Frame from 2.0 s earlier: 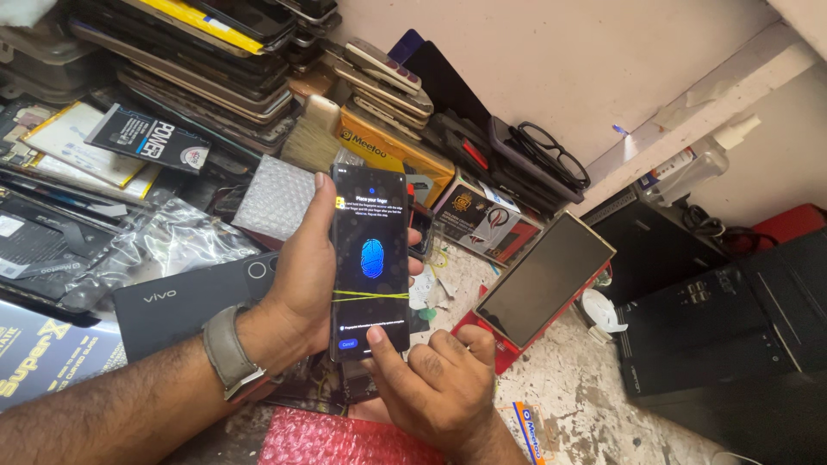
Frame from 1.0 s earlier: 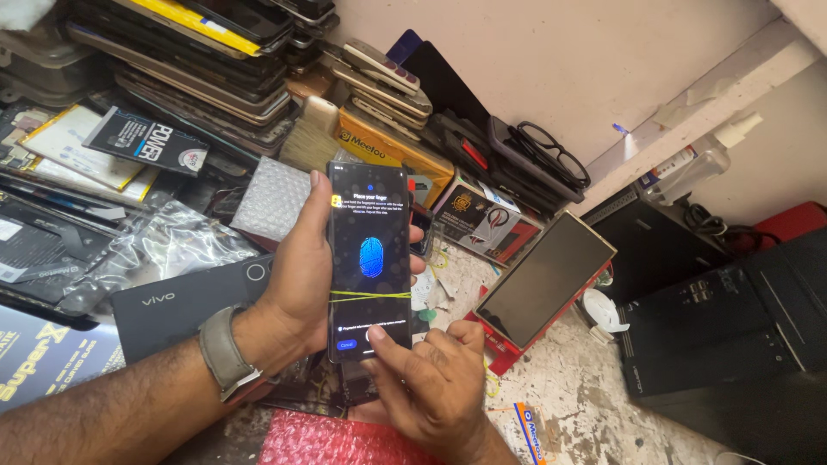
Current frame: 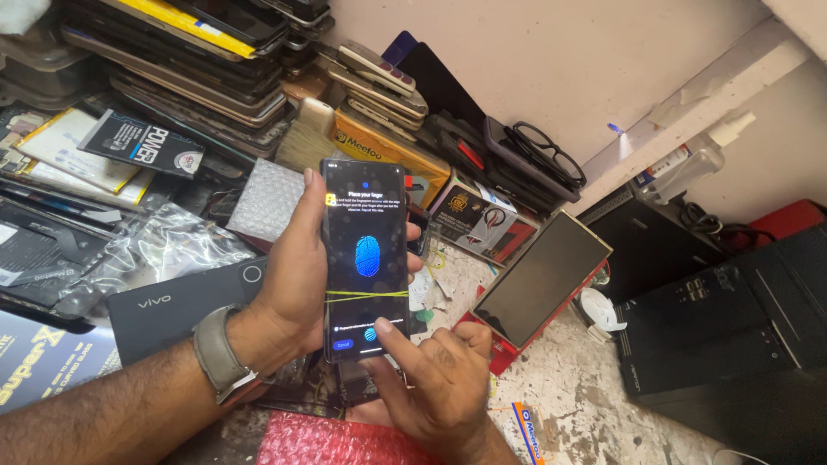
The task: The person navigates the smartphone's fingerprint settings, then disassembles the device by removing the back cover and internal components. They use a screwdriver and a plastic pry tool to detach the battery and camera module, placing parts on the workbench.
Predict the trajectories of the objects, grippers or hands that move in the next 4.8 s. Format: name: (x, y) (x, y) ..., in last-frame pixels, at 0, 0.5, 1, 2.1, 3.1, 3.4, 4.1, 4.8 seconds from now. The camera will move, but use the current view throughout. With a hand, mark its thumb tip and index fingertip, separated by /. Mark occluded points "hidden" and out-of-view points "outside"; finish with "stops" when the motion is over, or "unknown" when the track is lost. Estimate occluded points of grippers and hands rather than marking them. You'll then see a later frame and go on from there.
black smartphone with yellow rubber band: (366, 260) (366, 258) (367, 258) (362, 249) (356, 239) (358, 240) stops
left hand: (309, 169)/(404, 187) (310, 168)/(405, 186) (311, 169)/(405, 187) (303, 163)/(397, 184) (295, 150)/(395, 174) (296, 152)/(397, 174) (295, 147)/(402, 178) (267, 143)/(403, 190)
right hand: (353, 371)/(383, 322) (353, 373)/(372, 328) (354, 371)/(372, 328) (363, 363)/(410, 326) (364, 365)/(409, 325) (369, 356)/(404, 323) (369, 353)/(406, 317) (367, 363)/(404, 322)

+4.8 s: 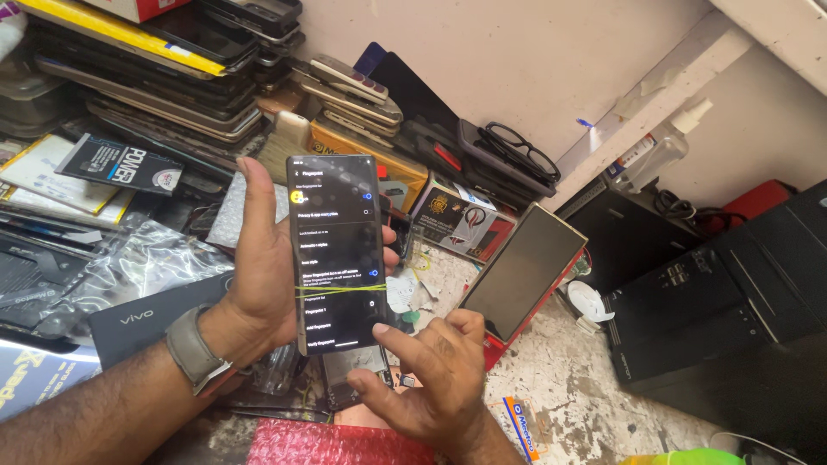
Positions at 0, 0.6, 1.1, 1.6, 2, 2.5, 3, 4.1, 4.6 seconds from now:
left hand: (236, 163)/(375, 200) (241, 159)/(374, 195) (232, 162)/(365, 176) (232, 167)/(364, 181) (254, 175)/(367, 197) (267, 182)/(372, 210) (268, 183)/(373, 206) (265, 183)/(373, 207) (244, 170)/(374, 199)
right hand: (349, 373)/(382, 329) (353, 370)/(381, 329) (353, 367)/(376, 343) (350, 361)/(370, 336) (331, 385)/(345, 325) (332, 398)/(349, 337) (341, 388)/(360, 332) (344, 382)/(364, 331) (347, 382)/(370, 333)

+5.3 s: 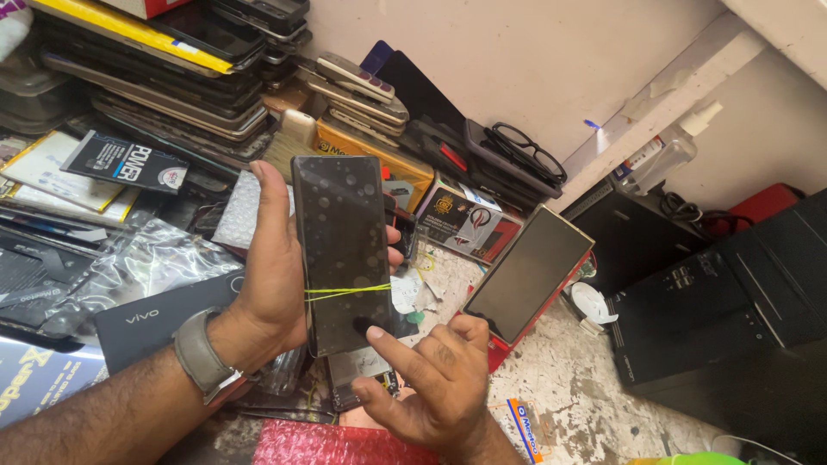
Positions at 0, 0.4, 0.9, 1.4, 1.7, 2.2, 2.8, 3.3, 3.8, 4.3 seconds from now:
left hand: (251, 164)/(380, 194) (253, 165)/(380, 192) (252, 166)/(377, 189) (257, 170)/(376, 195) (275, 178)/(379, 202) (278, 179)/(379, 206) (281, 179)/(381, 206) (279, 175)/(383, 202) (266, 170)/(380, 195) (278, 173)/(389, 193)
right hand: (354, 378)/(377, 330) (356, 377)/(378, 331) (352, 384)/(390, 323) (344, 385)/(359, 326) (342, 385)/(353, 331) (343, 383)/(364, 331) (344, 382)/(356, 330) (342, 383)/(359, 333) (376, 343)/(416, 282) (366, 343)/(410, 270)

